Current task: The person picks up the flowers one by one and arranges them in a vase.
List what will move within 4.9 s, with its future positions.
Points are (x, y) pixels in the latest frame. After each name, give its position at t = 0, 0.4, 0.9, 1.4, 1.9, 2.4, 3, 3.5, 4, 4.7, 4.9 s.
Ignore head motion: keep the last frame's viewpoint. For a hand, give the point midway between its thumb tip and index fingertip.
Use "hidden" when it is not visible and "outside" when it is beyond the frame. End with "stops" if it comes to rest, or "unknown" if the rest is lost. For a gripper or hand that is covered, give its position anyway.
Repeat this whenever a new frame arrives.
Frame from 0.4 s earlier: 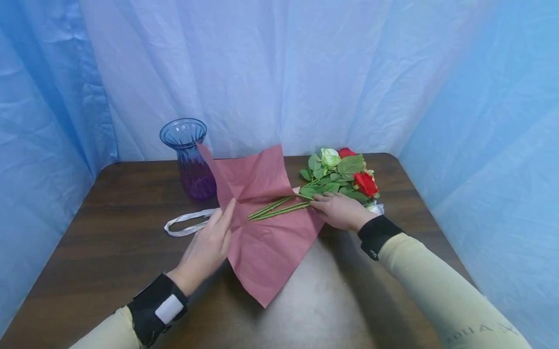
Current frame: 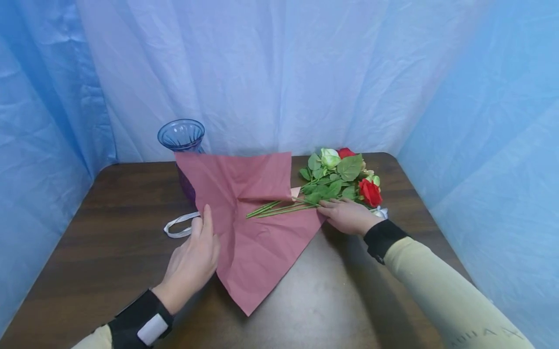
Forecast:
pink wrapping paper: (249, 219) (245, 219) (243, 220) (241, 223) (244, 222) (247, 219) (258, 219) stops
white rose: (376, 211) (389, 214) (397, 216) (405, 219) (414, 221) (409, 216) (390, 214) (376, 215) (365, 215) (351, 211) (352, 212)
left hand: (212, 221) (204, 233) (205, 266) (238, 260) (250, 262) (256, 259) (267, 257) (255, 250) (251, 246) unknown
right hand: (318, 214) (329, 212) (335, 211) (342, 211) (359, 208) (358, 209) (341, 209) (333, 209) (307, 203) (297, 201) (298, 204)

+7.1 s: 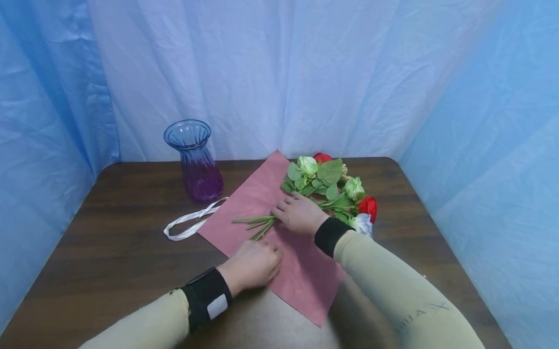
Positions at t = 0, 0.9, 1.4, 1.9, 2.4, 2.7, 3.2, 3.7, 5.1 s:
white rose: (335, 215) (327, 217) (323, 223) (321, 224) (319, 224) (317, 221) (311, 206) (302, 189) (266, 135)
left hand: (275, 260) (276, 218) (290, 219) (288, 219) (289, 222) (287, 218) (284, 209) (283, 196) (259, 168)
right hand: (275, 217) (297, 241) (298, 262) stops

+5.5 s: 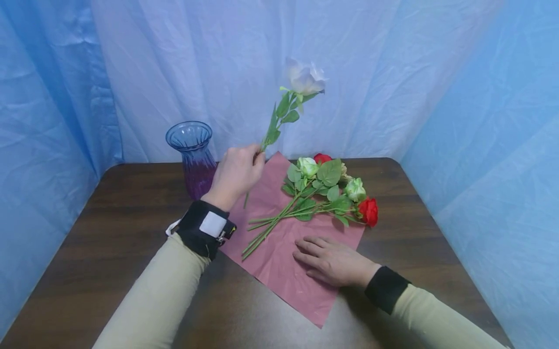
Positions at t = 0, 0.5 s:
white rose: (273, 131) (285, 107)
left hand: (260, 158) (264, 133)

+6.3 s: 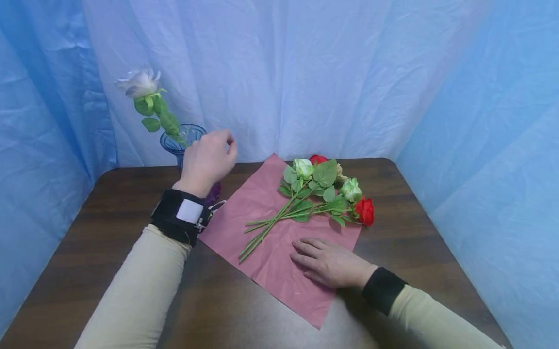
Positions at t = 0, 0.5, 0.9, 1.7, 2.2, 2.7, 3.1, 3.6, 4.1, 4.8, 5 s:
pale green rose: (292, 197) (292, 197) (294, 193) (290, 191) (294, 187) (294, 180) (293, 172) (290, 170) (285, 162) (273, 153) (274, 151)
left hand: (231, 146) (279, 184) (290, 197) (286, 200) (286, 190) (293, 186) (290, 176) (287, 173) (287, 168) (275, 156) (274, 155)

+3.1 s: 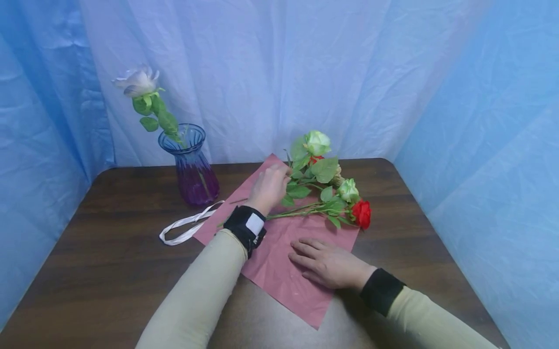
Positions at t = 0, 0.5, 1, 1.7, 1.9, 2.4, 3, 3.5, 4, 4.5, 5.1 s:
pale green rose: (291, 173) (288, 170) (284, 163) (271, 153) (273, 151) (278, 156) (271, 155) (263, 172) (263, 189) (268, 194) (270, 176)
left hand: (288, 176) (285, 173) (286, 168) (273, 156) (272, 156) (276, 161) (270, 163) (263, 180) (258, 197) (260, 192) (263, 184)

